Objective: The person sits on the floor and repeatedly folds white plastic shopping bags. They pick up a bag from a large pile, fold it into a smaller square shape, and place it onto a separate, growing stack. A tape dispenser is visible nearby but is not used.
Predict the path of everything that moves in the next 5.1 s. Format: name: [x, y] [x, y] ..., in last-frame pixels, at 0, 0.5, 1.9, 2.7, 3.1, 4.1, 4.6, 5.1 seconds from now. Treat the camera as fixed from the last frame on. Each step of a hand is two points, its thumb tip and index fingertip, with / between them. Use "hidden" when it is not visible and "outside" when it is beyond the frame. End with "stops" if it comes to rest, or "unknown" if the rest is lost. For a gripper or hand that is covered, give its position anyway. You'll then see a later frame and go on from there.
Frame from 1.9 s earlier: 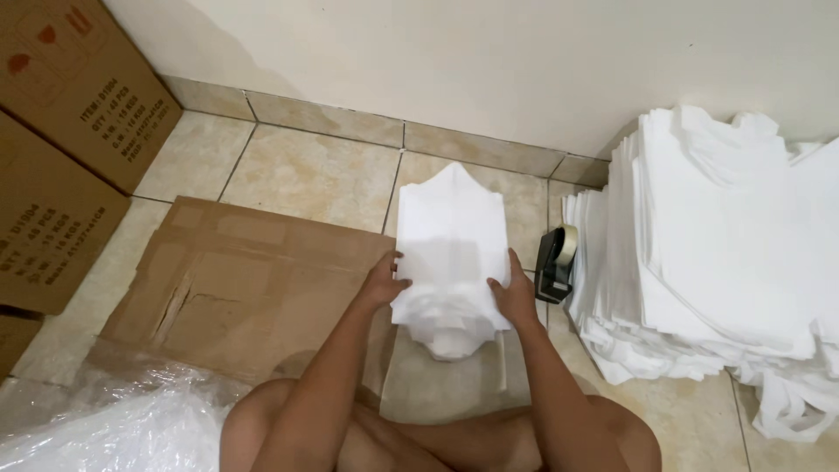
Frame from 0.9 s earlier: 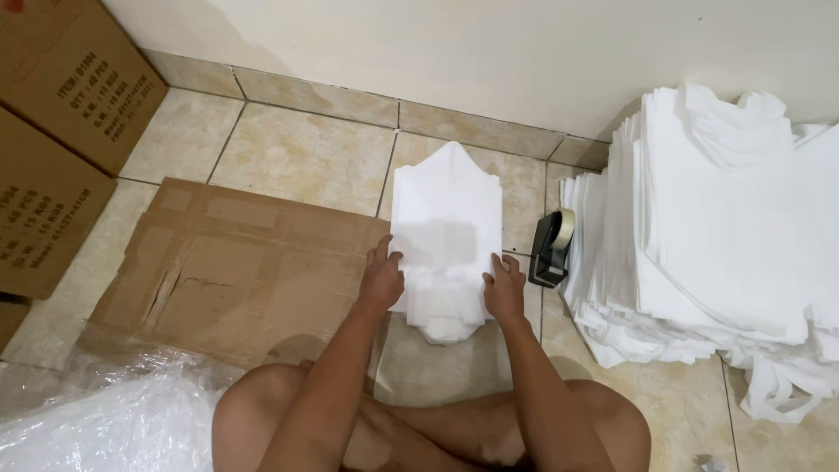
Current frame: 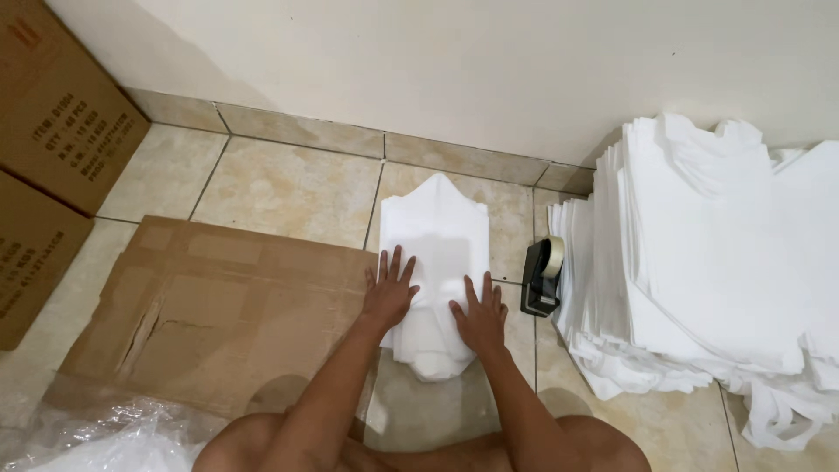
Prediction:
white shopping bag: [714, 246] [714, 246] [714, 246] [815, 345] [712, 364] [449, 246] stops
left hand: [419, 292]/[415, 267] [419, 293]/[414, 270] [465, 303]/[460, 287] [496, 254]/[518, 265] [537, 331]/[543, 317] [386, 227]/[386, 235] [418, 331]/[381, 294] [418, 358]/[388, 318]
right hand: [453, 307]/[467, 286] [454, 308]/[470, 285] [660, 311]/[670, 294] outside outside [485, 285]/[505, 253] [483, 296]/[503, 270] [482, 293]/[501, 268]

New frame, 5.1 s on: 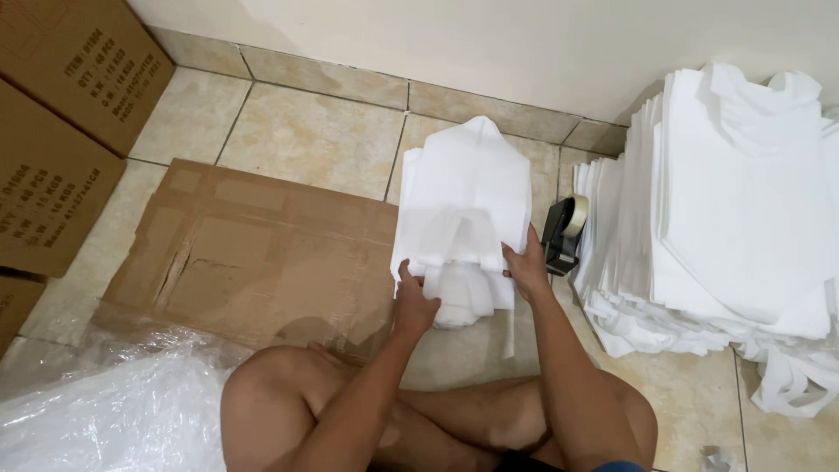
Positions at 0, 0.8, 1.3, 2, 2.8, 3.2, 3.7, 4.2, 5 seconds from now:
white shopping bag: [465, 203] [452, 222] [458, 222] [455, 228] [457, 226] stops
left hand: [436, 308]/[408, 269] [426, 327]/[432, 331] [427, 353]/[450, 351] [411, 327]/[423, 316] [415, 317]/[429, 304] [411, 320]/[427, 304] [406, 296]/[411, 267] [439, 308]/[435, 307] [472, 287]/[472, 279]
right hand: [503, 249]/[524, 225] [497, 277]/[512, 247] [503, 270]/[513, 268] [500, 289]/[519, 285] [493, 288]/[514, 266] [496, 274]/[496, 271] [495, 274]/[481, 275] [473, 329]/[469, 309] [691, 261]/[696, 254]

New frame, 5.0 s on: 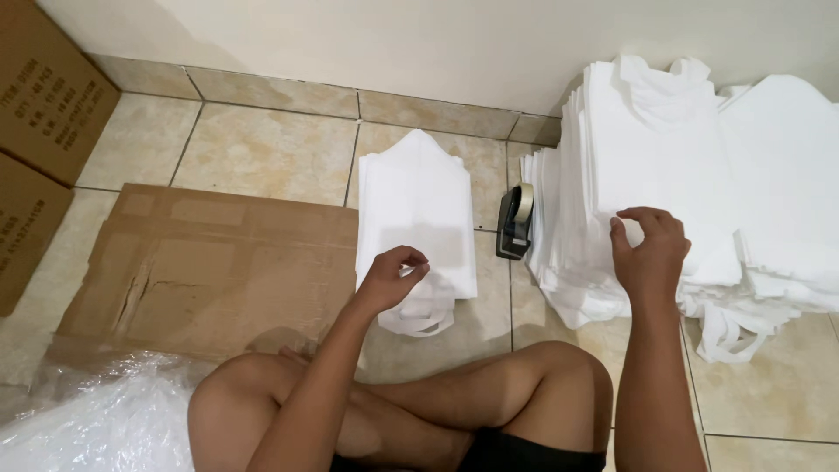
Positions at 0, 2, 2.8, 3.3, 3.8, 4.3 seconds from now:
white shopping bag: [659, 173] [703, 286] [450, 142] [457, 134] [436, 182] [421, 217]
left hand: [427, 275]/[427, 269] [578, 309]/[582, 295] [332, 170]/[373, 169] [417, 289]/[405, 264] [398, 312]/[411, 302] [386, 331]/[393, 329]
right hand: [616, 229]/[619, 222] outside [500, 213]/[501, 200] [482, 207]/[486, 192] [472, 228]/[474, 216] [454, 260]/[471, 237]

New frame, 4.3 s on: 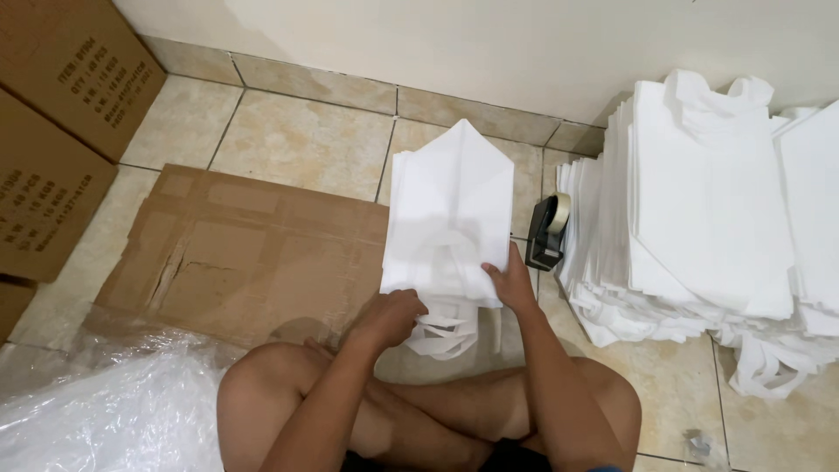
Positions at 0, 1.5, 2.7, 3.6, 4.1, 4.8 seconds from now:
left hand: [412, 333]/[419, 332] [410, 278]/[438, 286] [438, 330]/[436, 295] [436, 332]/[436, 298] [437, 328]/[437, 297] [447, 294]/[439, 284]
right hand: [484, 267]/[502, 245] [477, 282]/[504, 263] [480, 283]/[494, 274] [481, 283]/[488, 258] [495, 247]/[503, 239] [491, 243]/[503, 227]

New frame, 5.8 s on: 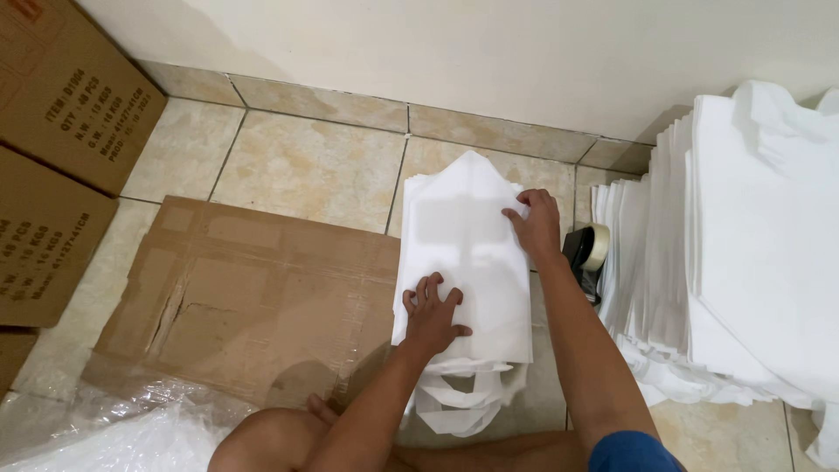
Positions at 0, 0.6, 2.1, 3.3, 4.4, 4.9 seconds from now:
left hand: [471, 337]/[458, 314] [475, 335]/[460, 283] [480, 333]/[461, 282] [479, 334]/[455, 283] [464, 313]/[442, 284] [428, 304]/[403, 273]
right hand: [507, 216]/[521, 208] [495, 257]/[498, 256] [507, 263]/[503, 255] [514, 244]/[521, 231] [516, 269]/[535, 248] [517, 268]/[531, 248]

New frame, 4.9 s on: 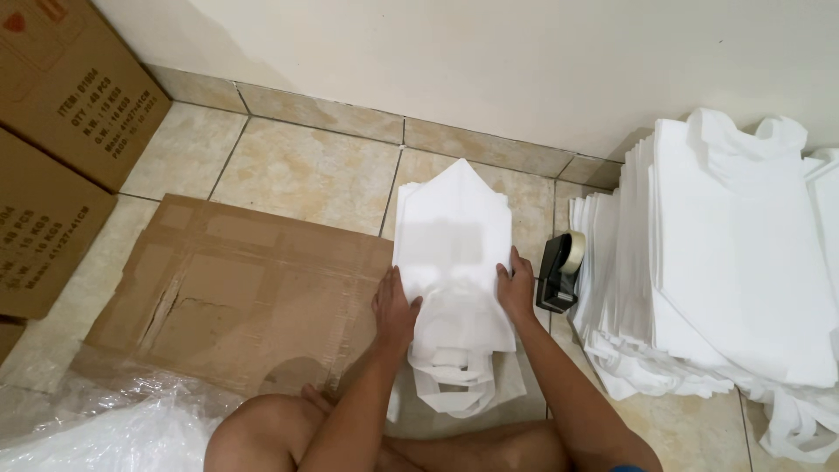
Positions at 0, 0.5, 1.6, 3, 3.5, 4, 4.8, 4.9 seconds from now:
white shopping bag: [742, 252] [742, 252] [742, 252] [796, 250] [696, 264] [601, 278] [520, 158] [513, 172]
left hand: [420, 304]/[397, 274] [417, 297]/[395, 272] [399, 313]/[395, 289] [681, 378]/[679, 330] [627, 323]/[632, 306] [525, 314]/[524, 278] [443, 327]/[428, 293] [441, 331]/[435, 303]
right hand: [503, 272]/[516, 254] [504, 272]/[517, 257] [510, 397]/[512, 329] outside unknown

